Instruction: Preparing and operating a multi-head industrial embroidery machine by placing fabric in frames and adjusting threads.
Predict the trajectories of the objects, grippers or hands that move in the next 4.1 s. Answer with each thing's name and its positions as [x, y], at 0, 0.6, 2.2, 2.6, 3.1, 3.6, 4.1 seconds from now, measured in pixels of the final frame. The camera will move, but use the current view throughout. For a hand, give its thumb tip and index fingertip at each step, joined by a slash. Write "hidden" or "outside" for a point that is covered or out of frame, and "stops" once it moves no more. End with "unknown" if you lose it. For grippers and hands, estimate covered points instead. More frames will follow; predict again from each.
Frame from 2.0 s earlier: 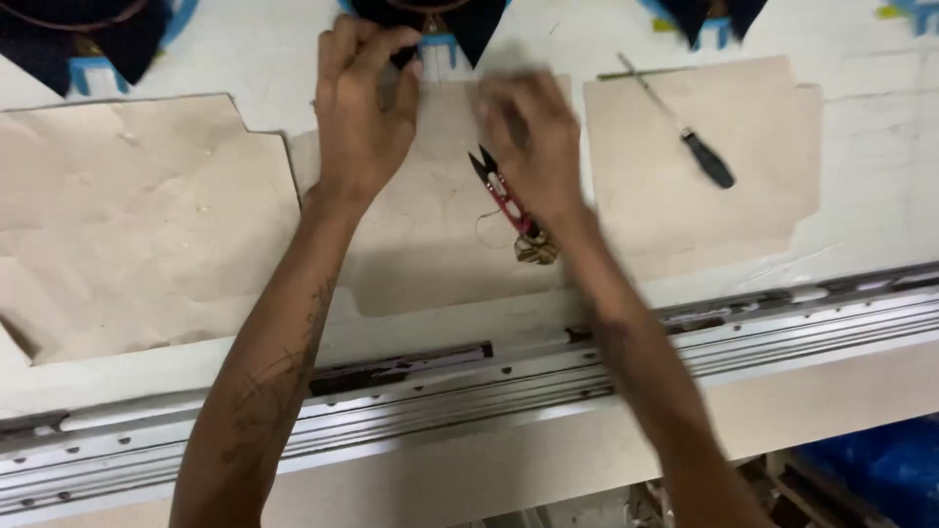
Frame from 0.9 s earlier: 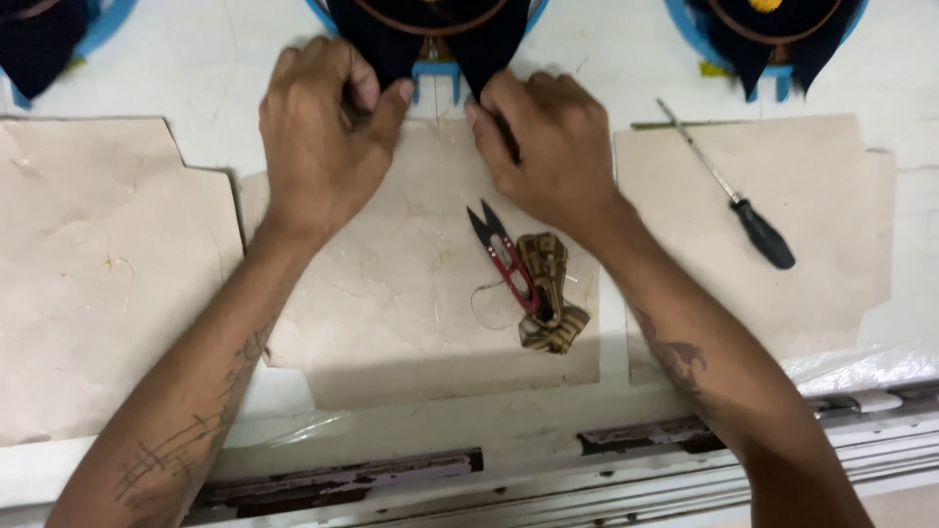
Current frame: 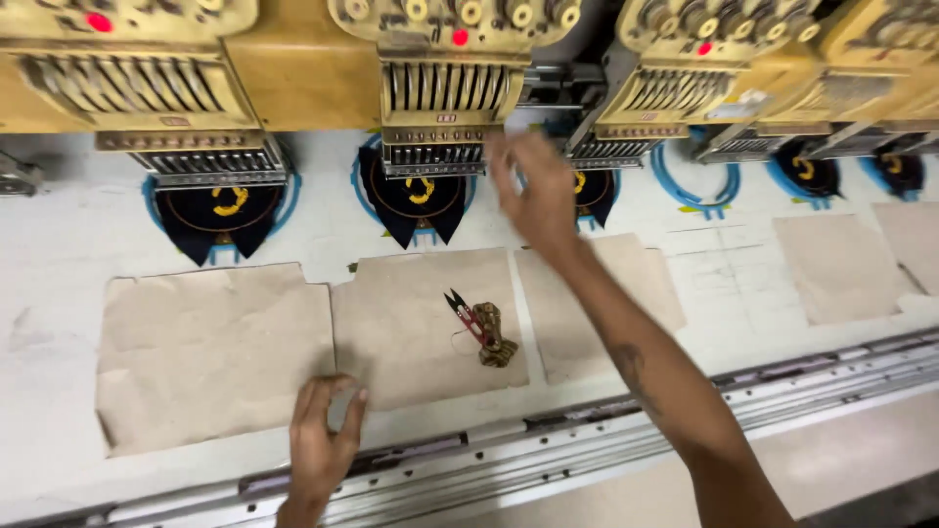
right hand: [491, 154]/[487, 150] [474, 20]/[475, 16] outside outside outside outside outside

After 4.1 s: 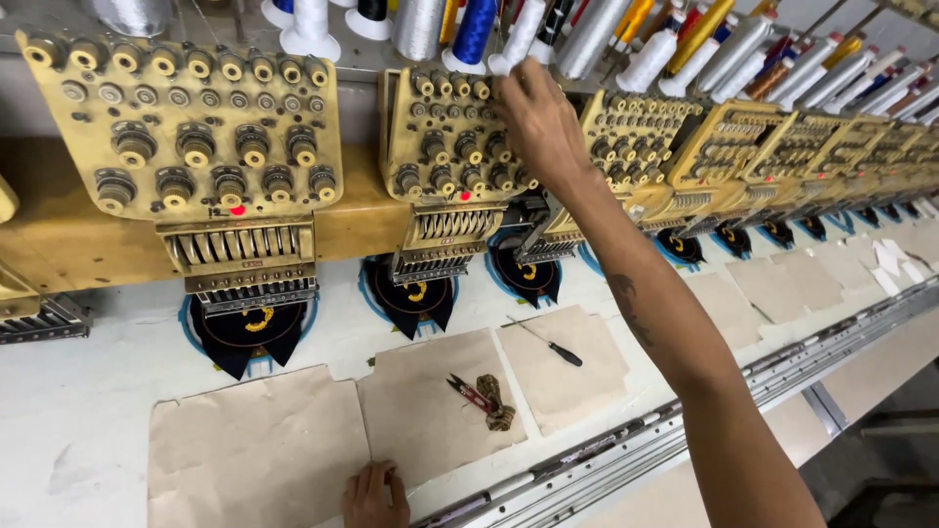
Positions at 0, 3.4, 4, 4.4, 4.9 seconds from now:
left hand: [391, 475]/[395, 466] [394, 476]/[399, 469] [405, 469]/[410, 466] [555, 477]/[555, 471] [804, 518]/[802, 520]
right hand: [506, 94]/[503, 87] [557, 131]/[554, 141] [665, 494]/[669, 493] [712, 526]/[712, 521] [813, 520]/[802, 515]

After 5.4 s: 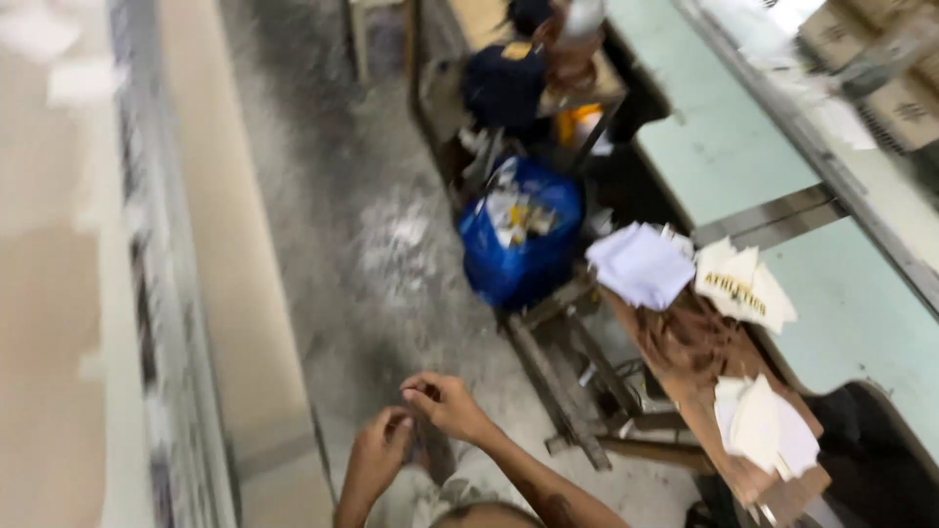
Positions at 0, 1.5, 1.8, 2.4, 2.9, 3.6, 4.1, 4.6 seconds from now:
left hand: [407, 424]/[408, 415] outside outside outside outside outside outside outside
right hand: [411, 393]/[406, 393] outside outside outside outside outside outside outside

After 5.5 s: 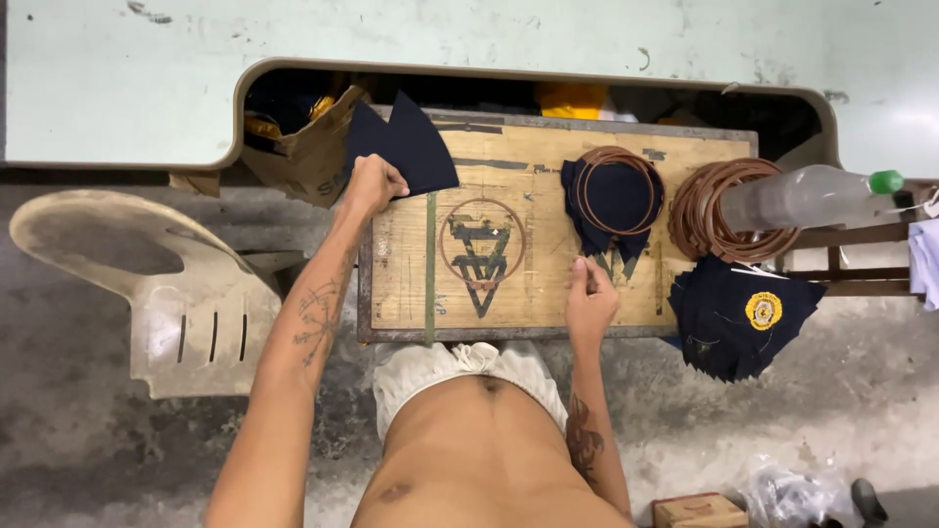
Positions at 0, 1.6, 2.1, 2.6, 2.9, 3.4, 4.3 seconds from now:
navy notched fabric panel: [399, 151] hidden [411, 143] [479, 235] [487, 233] [490, 281] [493, 326]
right hand: [579, 262]/[577, 257] [511, 268]/[509, 266] [561, 256]/[566, 249] [494, 218]/[509, 210] [518, 214]/[527, 199] [513, 254]/[542, 220] [514, 294]/[517, 292]

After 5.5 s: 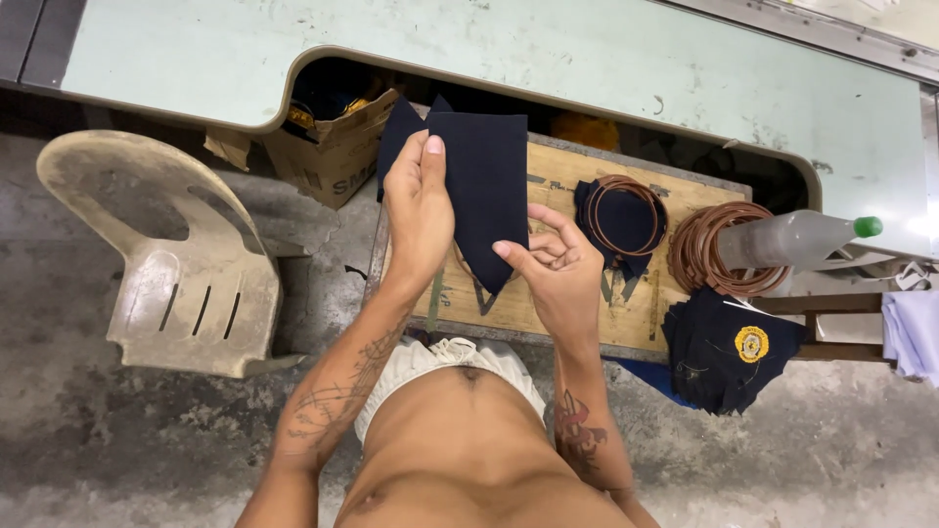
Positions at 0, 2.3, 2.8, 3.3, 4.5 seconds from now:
navy notched fabric panel: [478, 191] hidden [480, 257] [466, 244] [478, 258]
right hand: [503, 246]/[531, 208] [568, 325]/[567, 329] [539, 262]/[533, 262] [515, 276]/[518, 259] [525, 247]/[533, 248]

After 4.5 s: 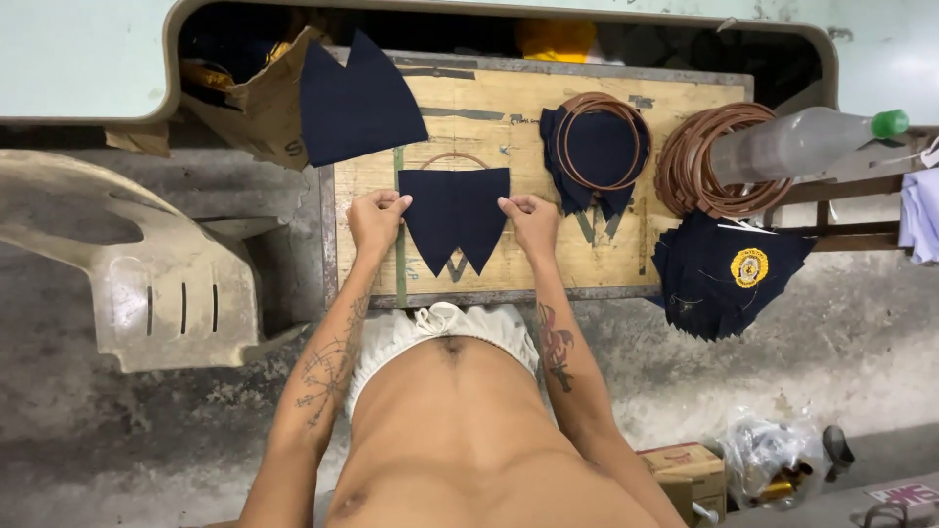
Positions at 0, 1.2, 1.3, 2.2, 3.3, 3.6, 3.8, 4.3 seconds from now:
brown inner embroidery hoop: [602, 147] [604, 149] [606, 152] [452, 200] [453, 187] [455, 195] stops
left hand: [407, 202]/[399, 198] [457, 216]/[463, 200] [455, 220]/[462, 203] [443, 196]/[429, 163] [448, 192]/[432, 154] [435, 195]/[417, 163] [419, 220]/[404, 215] [419, 220]/[400, 211]
right hand: [498, 202]/[508, 200] [639, 173]/[653, 174] [647, 182]/[654, 179] [494, 211]/[497, 195] [450, 188]/[471, 152] [468, 198]/[502, 163] [481, 234]/[502, 232] [478, 232]/[496, 232]

